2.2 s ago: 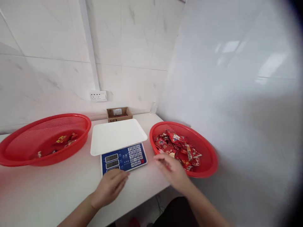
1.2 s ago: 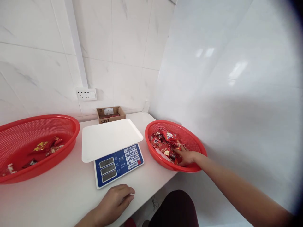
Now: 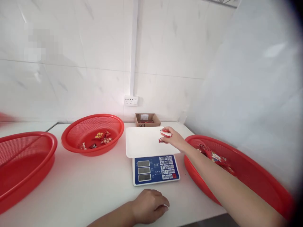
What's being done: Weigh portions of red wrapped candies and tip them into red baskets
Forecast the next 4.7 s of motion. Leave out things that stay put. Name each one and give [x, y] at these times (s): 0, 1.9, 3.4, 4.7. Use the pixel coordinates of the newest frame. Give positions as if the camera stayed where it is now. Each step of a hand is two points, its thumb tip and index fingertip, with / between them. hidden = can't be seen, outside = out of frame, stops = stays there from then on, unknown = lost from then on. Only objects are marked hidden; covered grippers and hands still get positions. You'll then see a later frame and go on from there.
handful of red wrapped candies: [165, 135] [148, 140] stops
handful of red wrapped candies: hidden hidden [192, 141] [161, 138]
right hand: [163, 138]/[164, 131] [226, 190]/[224, 183] [185, 141]/[191, 147] [156, 128]/[156, 128]

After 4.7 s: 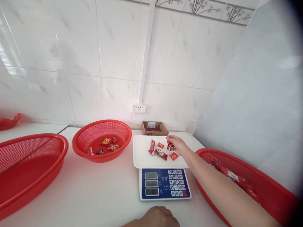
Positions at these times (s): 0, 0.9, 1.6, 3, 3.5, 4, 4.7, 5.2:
red and white wrapped candy: hidden hidden hidden [230, 174] [216, 159] [169, 145] [169, 151] [169, 152]
right hand: [167, 138]/[166, 138] [166, 149]/[163, 148] [179, 148]/[173, 141] [234, 189]/[229, 184] [213, 164]/[208, 157] [167, 147]/[165, 140] [163, 158]/[159, 152] [183, 206]/[183, 216]

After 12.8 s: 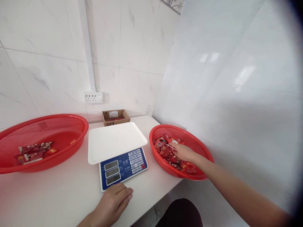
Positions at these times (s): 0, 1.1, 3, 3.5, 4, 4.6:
pair of flat red candy packets: hidden [170, 136] [129, 138] stops

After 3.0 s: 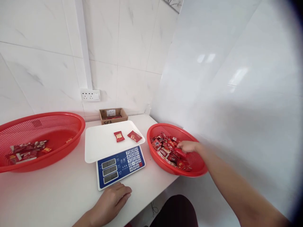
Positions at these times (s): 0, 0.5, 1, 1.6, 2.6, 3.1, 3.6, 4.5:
handful of dark red wrapped candies: hidden hidden hidden [171, 154] [129, 135] [128, 134] [125, 137] [110, 142]
left hand: [129, 194]/[134, 195] [129, 193]/[133, 195] [129, 193]/[133, 195] [129, 193]/[133, 195] [128, 197]/[131, 198] stops
right hand: [181, 153]/[177, 151] [170, 161]/[167, 144] unknown

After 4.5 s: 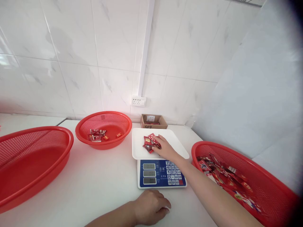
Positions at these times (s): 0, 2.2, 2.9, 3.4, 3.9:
small orange-red wrapped candy: hidden hidden hidden [196, 150] [168, 151]

